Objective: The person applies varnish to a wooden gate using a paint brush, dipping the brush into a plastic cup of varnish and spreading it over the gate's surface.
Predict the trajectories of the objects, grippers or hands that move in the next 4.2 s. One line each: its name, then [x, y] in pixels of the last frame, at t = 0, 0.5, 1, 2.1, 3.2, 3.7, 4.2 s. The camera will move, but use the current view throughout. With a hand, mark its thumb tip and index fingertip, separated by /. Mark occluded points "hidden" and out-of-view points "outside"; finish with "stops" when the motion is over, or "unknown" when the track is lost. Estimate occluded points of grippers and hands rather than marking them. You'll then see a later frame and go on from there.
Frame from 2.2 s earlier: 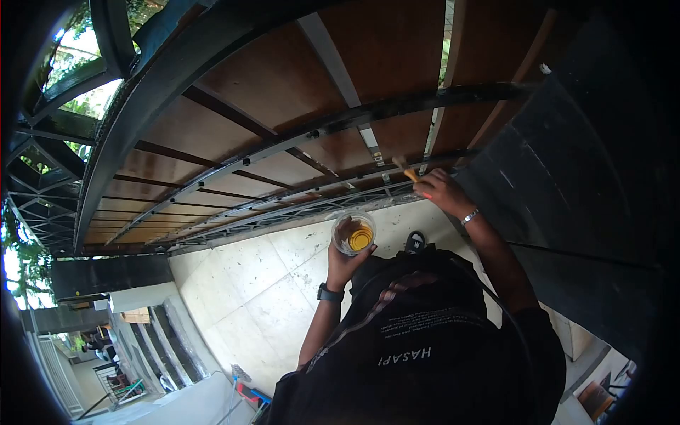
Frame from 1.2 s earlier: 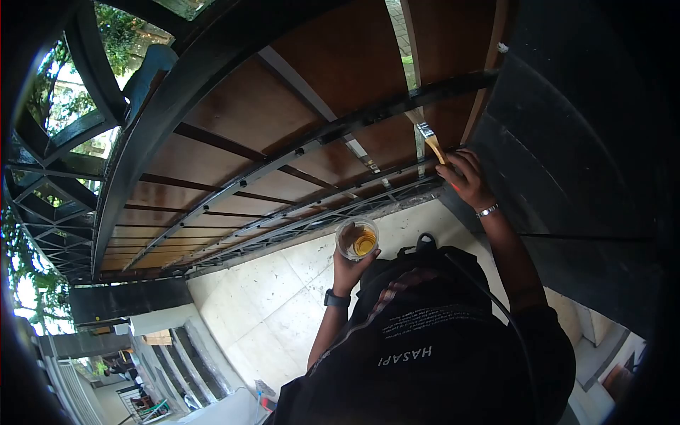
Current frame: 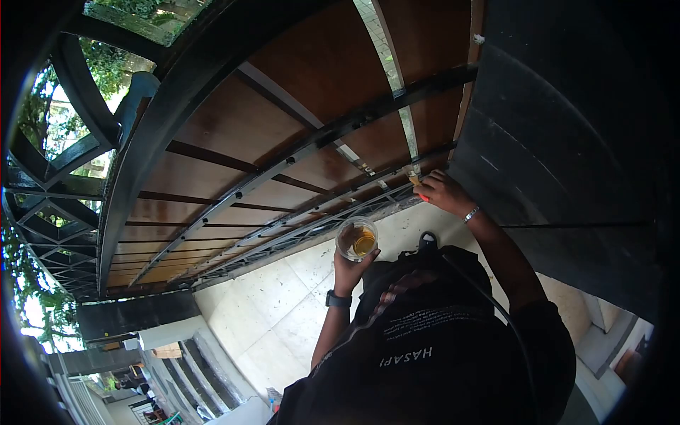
clear plastic cup of varnish: [357, 239] [354, 240] [354, 243] [344, 244] [347, 243] [345, 264] [337, 341]
wooden paint brush with orange tip: [416, 184] [418, 144] [409, 182] [388, 205] [363, 254] [358, 290] [335, 372]
left hand: [379, 253]/[353, 226] [374, 253]/[348, 227] [375, 257]/[348, 230] [361, 256]/[333, 234] [360, 255]/[334, 230] [351, 280]/[328, 250] [340, 354]/[328, 327]
right hand: [423, 194]/[417, 189] [430, 168]/[423, 164] [419, 195]/[411, 191] [402, 215]/[401, 208] [381, 258]/[377, 256] [374, 296]/[368, 292] [346, 382]/[344, 379]

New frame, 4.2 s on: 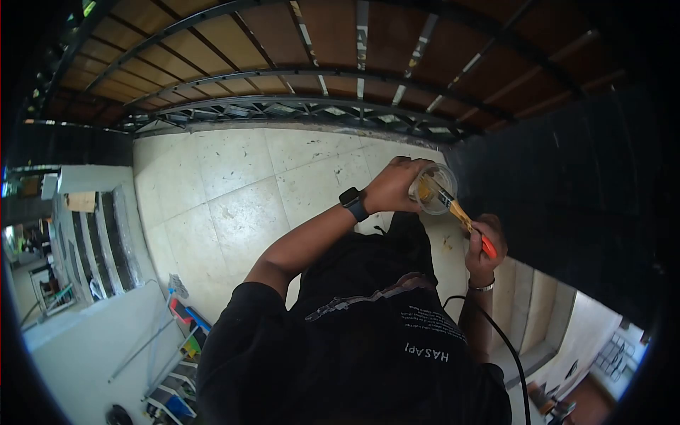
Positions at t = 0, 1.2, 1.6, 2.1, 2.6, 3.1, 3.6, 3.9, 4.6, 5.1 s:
clear plastic cup of varnish: [433, 188] [393, 239] [380, 238] [375, 236] [373, 235] [354, 233] [344, 233] [344, 234] [335, 237] [329, 239]
wooden paint brush with orange tip: [460, 214] [430, 271] [428, 272] [424, 270] [420, 267] [401, 261] [392, 256] [390, 255] [389, 253] [382, 247]
left hand: [423, 208]/[434, 166] [392, 260]/[403, 227] [383, 262]/[391, 223] [381, 262]/[385, 223] [375, 256]/[380, 219] [353, 256]/[357, 214] [346, 254]/[347, 212] [344, 255]/[345, 216] unknown
right hand: [473, 228]/[475, 222] [456, 282]/[451, 274] [453, 279]/[444, 272] [449, 278]/[441, 270] [445, 275]/[438, 267] [430, 269]/[423, 264] [423, 262]/[415, 256] [420, 260]/[412, 256] [421, 258]/[416, 251] [416, 251]/[408, 244]

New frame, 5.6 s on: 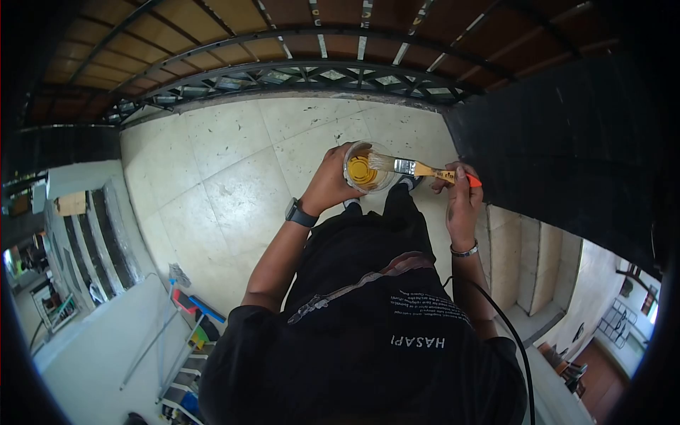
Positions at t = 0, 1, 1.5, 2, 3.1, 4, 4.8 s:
clear plastic cup of varnish: [365, 167] [435, 138] [476, 114] [488, 113] [520, 98] [516, 110] [516, 113]
wooden paint brush with orange tip: [423, 170] [490, 163] [529, 139] [539, 131] [549, 123] [547, 130] [540, 128]
left hand: [368, 189]/[368, 147] [434, 161]/[444, 122] [477, 136]/[480, 99] [495, 134]/[487, 95] [525, 120]/[518, 84] [521, 132]/[514, 94] [520, 135]/[512, 97]
right hand: [461, 170]/[448, 167] [514, 174]/[502, 167] [527, 170]/[531, 148] [541, 157]/[547, 140] [564, 138]/[557, 130] [563, 144]/[556, 136] [558, 143]/[552, 134]

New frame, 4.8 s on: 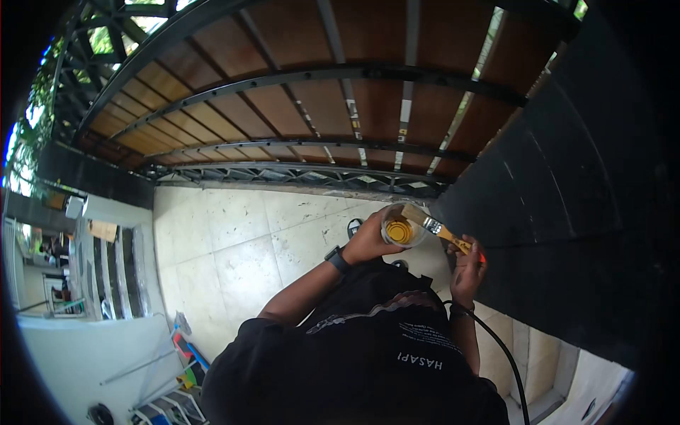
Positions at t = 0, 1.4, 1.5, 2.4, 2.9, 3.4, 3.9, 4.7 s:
clear plastic cup of varnish: [403, 225] [385, 228] [382, 229] [326, 235] [277, 184] [247, 109] [277, 87] [280, 144]
wooden paint brush with orange tip: [445, 234] [429, 241] [426, 242] [373, 233] [313, 188] [238, 109] [282, 83] [305, 106]
left hand: [405, 250]/[403, 206] [389, 251]/[385, 209] [385, 251]/[380, 207] [334, 255]/[320, 216] [280, 204]/[274, 167] [249, 127]/[244, 101] [281, 105]/[274, 81] [287, 156]/[275, 137]
right hand: [473, 248]/[465, 238] [456, 252]/[447, 245] [453, 253]/[445, 244] [401, 238]/[392, 227] [334, 196]/[329, 188] [243, 119]/[243, 107] [290, 88]/[294, 81] [313, 115]/[308, 104]

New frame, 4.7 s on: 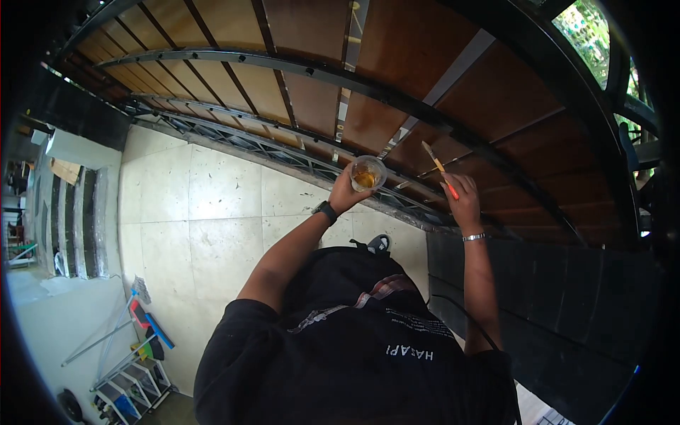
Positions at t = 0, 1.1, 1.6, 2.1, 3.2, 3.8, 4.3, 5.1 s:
clear plastic cup of varnish: [368, 173] [364, 203] [364, 204] [330, 188] [322, 182] [331, 187] [326, 186] [317, 186]
wooden paint brush with orange tip: [440, 168] [438, 175] [434, 169] [429, 178] [451, 171] [400, 181] [429, 160] [412, 165]
left hand: [372, 192]/[361, 161] [374, 216]/[357, 187] [371, 218]/[355, 188] [338, 206]/[325, 171] [337, 200]/[325, 165] [347, 204]/[335, 169] unknown
right hand: [445, 184]/[447, 171] [438, 196]/[439, 187] [435, 185]/[435, 177] [425, 198]/[427, 189] [444, 188]/[449, 181] [396, 197]/[392, 190] [421, 182]/[424, 175] [407, 178]/[410, 172]

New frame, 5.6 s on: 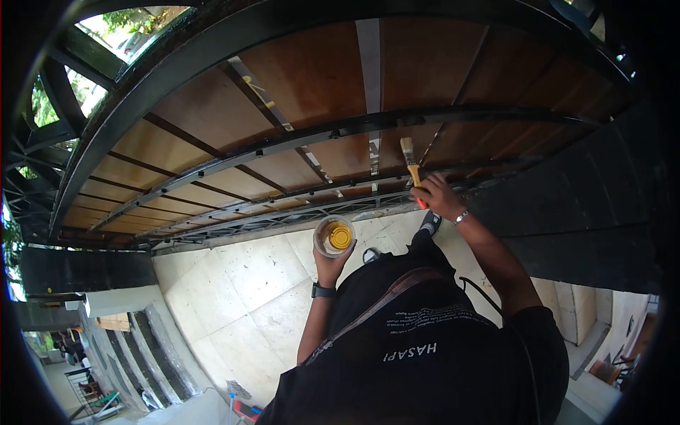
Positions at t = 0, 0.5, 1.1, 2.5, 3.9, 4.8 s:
wooden paint brush with orange tip: [413, 171] [411, 191] [445, 160] [449, 156] [483, 178] [478, 182]
right hand: [414, 199]/[412, 191] [416, 207]/[412, 202] [443, 187]/[444, 181] [452, 160]/[448, 156] [495, 181]/[487, 178] [491, 186]/[483, 183]

